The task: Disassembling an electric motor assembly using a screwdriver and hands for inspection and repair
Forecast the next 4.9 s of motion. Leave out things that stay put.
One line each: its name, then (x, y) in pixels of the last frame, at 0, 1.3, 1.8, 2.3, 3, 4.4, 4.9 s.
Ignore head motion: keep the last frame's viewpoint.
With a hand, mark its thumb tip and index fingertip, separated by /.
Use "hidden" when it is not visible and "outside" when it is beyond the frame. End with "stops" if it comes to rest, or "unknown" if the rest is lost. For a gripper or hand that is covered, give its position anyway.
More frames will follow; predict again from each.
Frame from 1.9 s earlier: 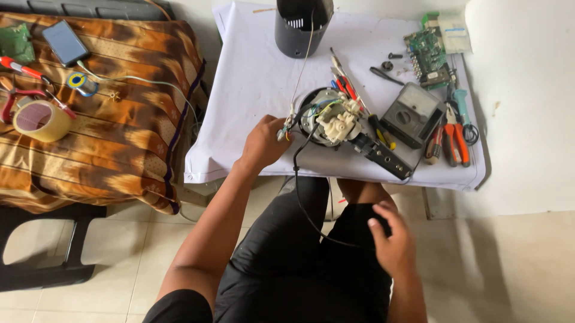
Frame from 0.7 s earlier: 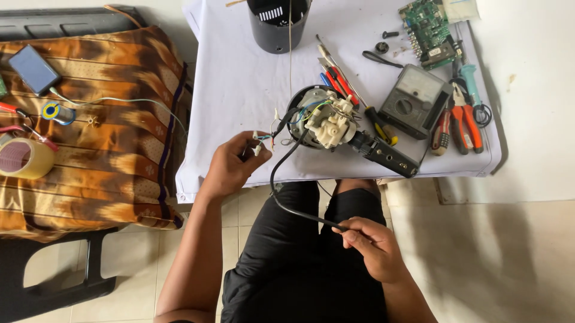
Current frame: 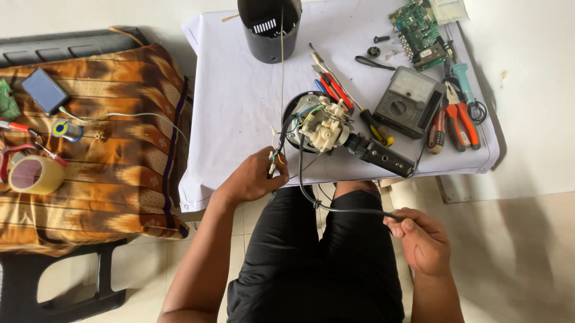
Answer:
black plastic motor housing: (270, 29) (270, 29) (270, 29) (281, 40) (276, 70) (270, 75) (270, 75)
black power cable: (332, 210) (318, 207) (311, 205) stops
thin grey cord: (282, 76) (313, 168) (361, 165) (365, 173) (377, 179) (351, 173) (349, 183)
left hand: (281, 177)/(282, 177) (307, 169)/(309, 167) (298, 164)/(299, 169) (304, 156)/(305, 161) (299, 141)/(304, 144) (300, 150)/(295, 148) (303, 150)/(295, 145)
right hand: (408, 223)/(397, 212) (326, 157)/(327, 163) (370, 173)/(366, 169) (363, 184)/(361, 173) (385, 192)/(387, 171) (369, 186)/(367, 173) (354, 203)/(354, 183)

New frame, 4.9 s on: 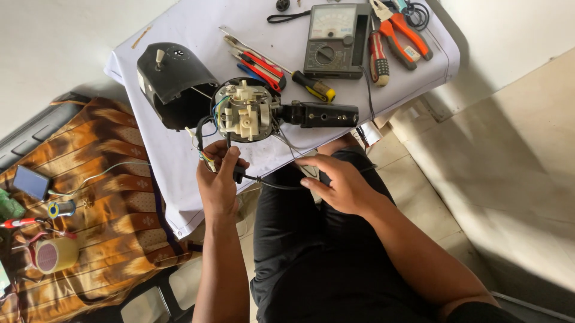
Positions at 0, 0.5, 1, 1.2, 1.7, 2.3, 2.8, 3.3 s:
electric motor assembly with black bracket: (244, 110) (239, 110) (251, 116) (248, 111) (250, 108) (255, 104) (256, 105) (259, 102)
long screwdriver with black and yellow handle: (291, 74) (291, 74) (291, 74) (291, 74) (291, 74) (302, 66) (381, 120) (377, 162)
black power cable: (277, 187) (271, 185) (269, 193) (267, 183) (301, 173) stops
thin grey cord: (298, 157) (296, 153) (289, 150) (286, 149) (291, 149) stops
left hand: (234, 147)/(229, 144) (230, 150)/(222, 146) (238, 155)/(240, 144) (242, 149)/(234, 138) (257, 154)/(200, 132) (278, 125)/(241, 90) (276, 127)/(244, 98) (286, 110)/(243, 95)
right hand: (302, 178)/(296, 157) (295, 177)/(293, 160) (302, 169)/(290, 144) (276, 184)/(270, 169) (394, 93)/(396, 84) (332, 88)/(337, 85) (414, 166)/(410, 144) (414, 190)/(417, 172)

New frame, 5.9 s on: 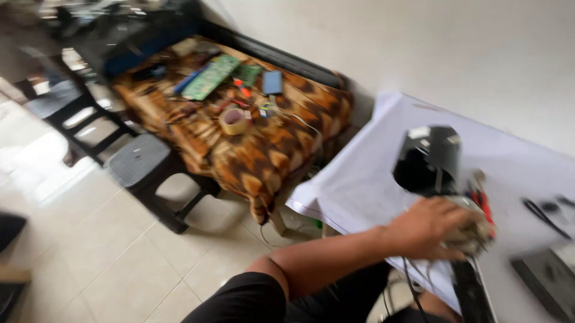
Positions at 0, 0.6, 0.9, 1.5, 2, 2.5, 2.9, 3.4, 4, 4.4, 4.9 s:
electric motor assembly with black bracket: (463, 224) (472, 234) (473, 232) (466, 229) (468, 228) (472, 230) (473, 230) (473, 231) (472, 231) (462, 230) (460, 228)
long screwdriver with black and yellow handle: hidden outside outside outside outside outside (519, 271) (529, 312) stops
thin grey cord: hidden hidden hidden hidden hidden hidden hidden hidden hidden (445, 286) (442, 271)
left hand: (465, 261)/(483, 223) (467, 261)/(490, 233) (469, 259)/(497, 258) (468, 261)/(484, 262) (475, 259)/(484, 261) (486, 262)/(490, 262) (483, 276)/(482, 269) (478, 275)/(479, 273) (471, 284)/(474, 281) (404, 286)/(407, 278) (414, 301)/(418, 297)

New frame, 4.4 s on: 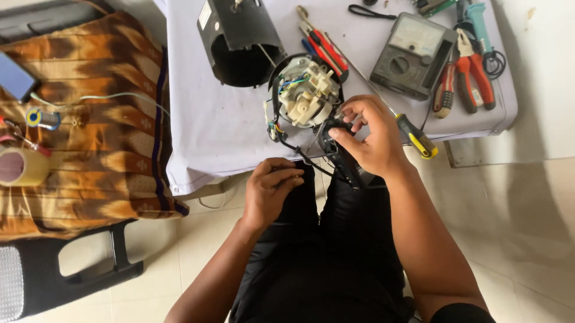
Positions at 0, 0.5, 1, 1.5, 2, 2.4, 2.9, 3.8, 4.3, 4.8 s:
black power cable: (316, 167) (313, 166) (307, 169) (305, 154) (313, 157) (305, 161) (308, 168) (295, 170) (295, 167) (303, 163)
thin grey cord: (327, 154) (320, 139) (314, 146) (315, 140) (337, 139) (339, 132) (382, 101) (356, 152) (357, 153) (359, 160)
left hand: (304, 178)/(301, 170) (320, 180)/(321, 173) (320, 193)/(324, 185) (320, 184)/(323, 173) (326, 187)/(328, 176) (322, 186)/(326, 177) (314, 190)/(318, 183) (295, 167)/(306, 169) (294, 155)/(306, 158) (310, 154)/(320, 155)
right hand: (334, 123)/(344, 110) (341, 110)/(352, 105) (334, 115)/(342, 106) (326, 125)/(326, 116) (344, 107)/(342, 110) (353, 93)/(348, 95) (410, 82)/(401, 71) (363, 157)/(359, 150) (370, 162)/(358, 159) (363, 175)/(371, 170)

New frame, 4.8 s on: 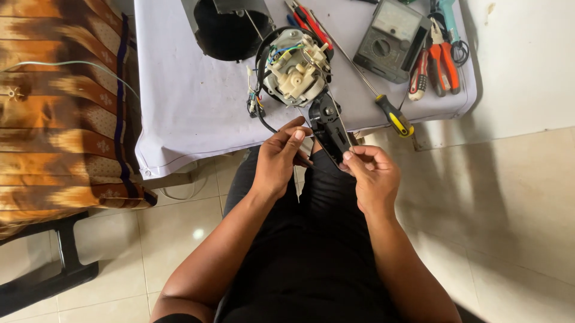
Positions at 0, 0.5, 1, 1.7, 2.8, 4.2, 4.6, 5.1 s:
black power cable: (287, 144) (291, 149) (290, 154) (294, 152) (296, 153) (288, 152) (289, 153) (294, 143)
thin grey cord: (345, 139) (344, 145) (332, 155) (348, 149) (366, 137) (347, 74) (352, 14) (340, 36)
left hand: (300, 132)/(309, 133) (306, 134)/(313, 135) (303, 136)/(305, 137) (310, 136)/(312, 136) (310, 133)/(313, 131) (306, 135)/(310, 135) (307, 137)/(312, 137) (315, 124)/(317, 123)
right hand: (347, 154)/(354, 150) (343, 167)/(351, 166) (335, 171)/(342, 168) (347, 166)/(357, 163) (369, 144)/(378, 142) (381, 63)/(386, 61) outside (332, 151)/(344, 111)

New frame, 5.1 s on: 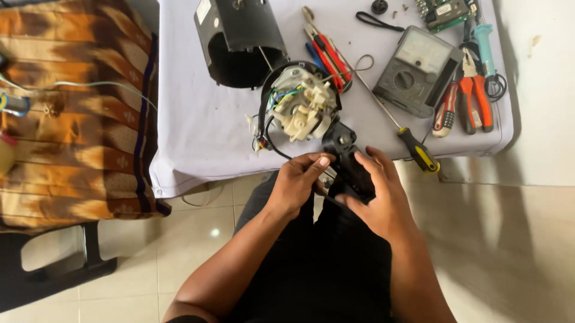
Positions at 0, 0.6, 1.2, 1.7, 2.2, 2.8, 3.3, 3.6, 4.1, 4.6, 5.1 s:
electric motor assembly with black bracket: (301, 102) (305, 101) (302, 101) (309, 102) (310, 103) (312, 104) (315, 103) (313, 105) (317, 106) stops
black power cable: (305, 175) (294, 184) (285, 181) (279, 179) (297, 180) stops
left hand: (327, 159)/(330, 156) (294, 168)/(298, 164) (287, 166)/(293, 163) (280, 168)/(288, 167) (285, 181)/(285, 174) (308, 153)/(314, 150) (310, 148)/(321, 147) (305, 151)/(314, 151) (309, 153)/(312, 153) (299, 153)/(299, 156) (299, 148)/(295, 151)
right hand: (343, 189)/(358, 150) (346, 178)/(365, 154) (321, 137)/(317, 148) (325, 136)/(327, 148) (332, 136)/(338, 135) (330, 137)/(341, 132) (323, 155)/(322, 147) (323, 156)/(324, 153) (330, 159)/(335, 159) (343, 152)/(348, 151) (346, 146)/(349, 142)

